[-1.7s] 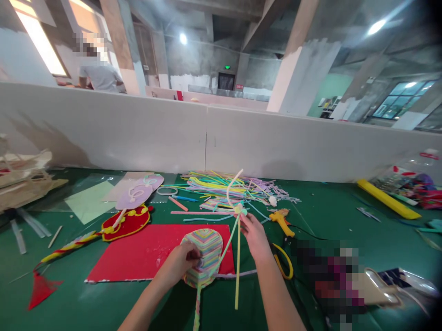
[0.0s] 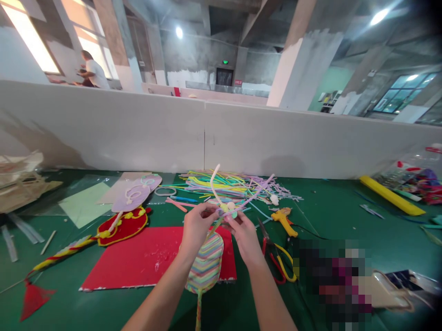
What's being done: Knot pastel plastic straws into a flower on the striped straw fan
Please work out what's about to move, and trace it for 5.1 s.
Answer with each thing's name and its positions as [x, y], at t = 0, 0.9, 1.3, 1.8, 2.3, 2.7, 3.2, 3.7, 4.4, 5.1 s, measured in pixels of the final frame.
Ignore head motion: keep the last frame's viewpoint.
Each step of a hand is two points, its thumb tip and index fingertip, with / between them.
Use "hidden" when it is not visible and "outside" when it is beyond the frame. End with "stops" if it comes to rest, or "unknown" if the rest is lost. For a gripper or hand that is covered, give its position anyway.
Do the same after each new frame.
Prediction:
pastel pipe-cleaner flower bunch: [228, 209] [224, 207] [214, 196] [214, 193] [213, 195] [212, 195] [210, 200] [209, 203] [218, 193] [212, 193]
lilac pipe cleaner with coiled end: [251, 197] [244, 196] [236, 181] [230, 173] [229, 172] [229, 177] [231, 180] [232, 183] [247, 180] [242, 181]
left hand: [221, 211]/[220, 209] [217, 216]/[217, 210] [212, 202]/[210, 198] [209, 198]/[206, 198] [209, 199]/[210, 196] [208, 198]/[208, 196] [209, 202]/[211, 199] [209, 207]/[209, 204] [195, 194]/[198, 197] [209, 198]/[210, 196]
right hand: [229, 216]/[229, 211] [227, 210]/[226, 211] [216, 199]/[216, 197] [217, 192]/[217, 192] [216, 193]/[216, 193] [215, 195]/[216, 190] [214, 198]/[216, 198] [214, 202]/[213, 198] [224, 191]/[225, 189] [220, 192]/[219, 190]

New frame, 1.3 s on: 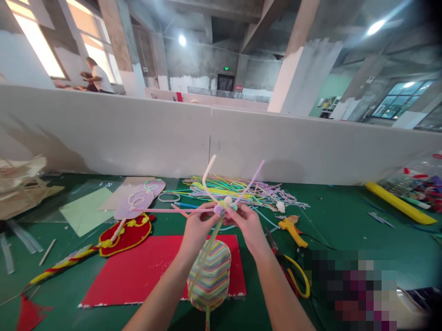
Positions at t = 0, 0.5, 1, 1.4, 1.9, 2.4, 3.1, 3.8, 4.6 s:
pastel pipe-cleaner flower bunch: [224, 205] [224, 202] [224, 204] [222, 204] [220, 209] [219, 213] [228, 201] [221, 202] [213, 258]
lilac pipe cleaner with coiled end: [246, 189] [239, 180] [239, 180] [238, 185] [241, 189] [241, 192] [256, 188] [252, 190] [242, 241]
left hand: [222, 212]/[220, 207] [220, 207]/[216, 207] [219, 208]/[219, 205] [218, 207]/[217, 205] [220, 211]/[220, 207] [219, 217]/[219, 213] [205, 203]/[208, 206] [219, 207]/[219, 204] [213, 263]/[206, 264]
right hand: [228, 208]/[226, 206] [228, 202]/[227, 201] [227, 202]/[226, 202] [226, 204]/[226, 199] [224, 207]/[226, 207] [224, 212]/[223, 207] [235, 200]/[235, 197] [230, 201]/[229, 198] [224, 252]/[220, 259]

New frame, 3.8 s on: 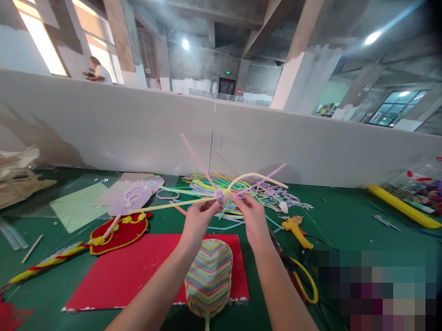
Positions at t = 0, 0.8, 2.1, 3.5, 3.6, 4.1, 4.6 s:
pastel pipe-cleaner flower bunch: [224, 196] [213, 257] [215, 262] [214, 255] stops
lilac pipe cleaner with coiled end: [258, 183] [245, 240] [259, 262] [243, 242] stops
left hand: [222, 201]/[222, 199] [214, 263]/[206, 263] [215, 265]/[214, 268] [209, 272]/[219, 259] [208, 280]/[219, 263] [205, 300]/[218, 267] [205, 304]/[219, 268]
right hand: [235, 194]/[232, 192] [227, 251]/[221, 258] [229, 275]/[226, 278] [221, 254]/[225, 266] [220, 253]/[224, 265] [224, 252]/[226, 261] [223, 253]/[228, 262]

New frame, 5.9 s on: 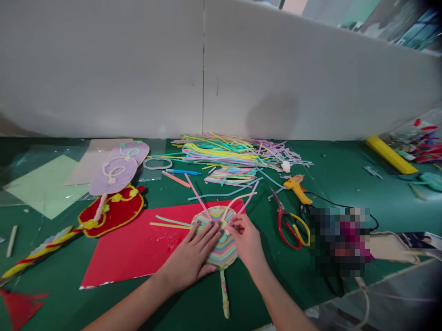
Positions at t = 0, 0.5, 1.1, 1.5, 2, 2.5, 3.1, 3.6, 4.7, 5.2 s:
pastel pipe-cleaner flower bunch: [220, 224] [220, 225] [220, 226] [220, 228] [220, 228] [220, 214] [225, 211] [226, 217] [221, 216] [224, 220]
lilac pipe cleaner with coiled end: [244, 207] [242, 206] [243, 208] [241, 209] [244, 204] [249, 187] [249, 179] [244, 177] [228, 173] [232, 176]
left hand: [217, 269]/[224, 234] [217, 270]/[224, 235] [217, 270]/[224, 236] [213, 264]/[221, 234] [206, 247]/[216, 226] [222, 211]/[222, 213] [222, 210]/[220, 211] [226, 219]/[233, 213] [196, 192]/[190, 168] [227, 221]/[226, 214]
right hand: [230, 226]/[231, 222] [230, 226]/[229, 225] [228, 227]/[227, 226] [223, 230]/[228, 225] [222, 228]/[232, 220] [224, 218]/[234, 210] [225, 215]/[225, 214] [223, 219]/[222, 215] [223, 220]/[222, 218] [222, 224]/[222, 221]

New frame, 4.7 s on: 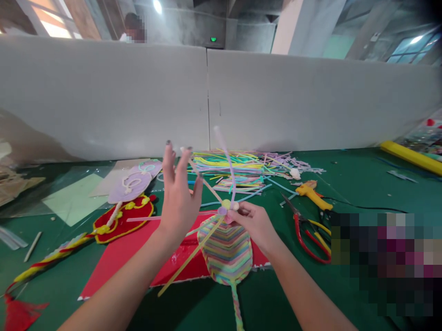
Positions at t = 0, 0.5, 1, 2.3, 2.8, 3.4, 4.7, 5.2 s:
left hand: [200, 177]/[194, 152] [232, 210]/[231, 207] [226, 204]/[227, 205] [229, 207]/[229, 206] [225, 206]/[226, 206] [222, 205]/[224, 203] [224, 200]/[227, 202] [226, 207]/[226, 209]

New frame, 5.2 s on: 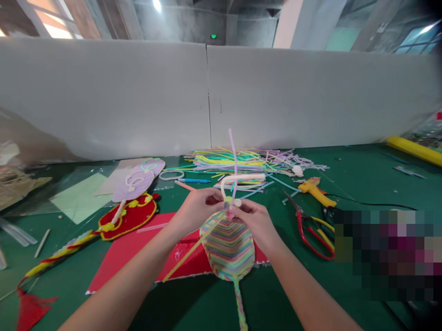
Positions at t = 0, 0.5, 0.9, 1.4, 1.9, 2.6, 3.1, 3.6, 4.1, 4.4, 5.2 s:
pastel pipe-cleaner flower bunch: [229, 205] [230, 205] [233, 204] [230, 213] [233, 209] [237, 203] [238, 200] [236, 200] [236, 200] [233, 200] [229, 210]
lilac pipe cleaner with coiled end: [235, 165] [232, 168] [236, 165] [227, 169] hidden hidden hidden hidden hidden hidden hidden
left hand: [227, 204]/[228, 207] [228, 206]/[229, 204] [227, 203]/[231, 195] [224, 204]/[234, 200] [227, 207]/[233, 209] [231, 213]/[240, 206] [236, 205]/[239, 201] [234, 203]/[234, 209] [236, 204]/[235, 206] [233, 201]/[232, 208] [225, 210]/[223, 215]
right hand: [231, 207]/[230, 209] [231, 206]/[231, 212] [234, 204]/[234, 208] [231, 213]/[232, 218] [234, 208]/[236, 215] [240, 203]/[239, 205] [241, 199]/[237, 200] [238, 199]/[236, 204] [240, 199]/[242, 204] [241, 198]/[238, 198] [230, 211]/[232, 212]

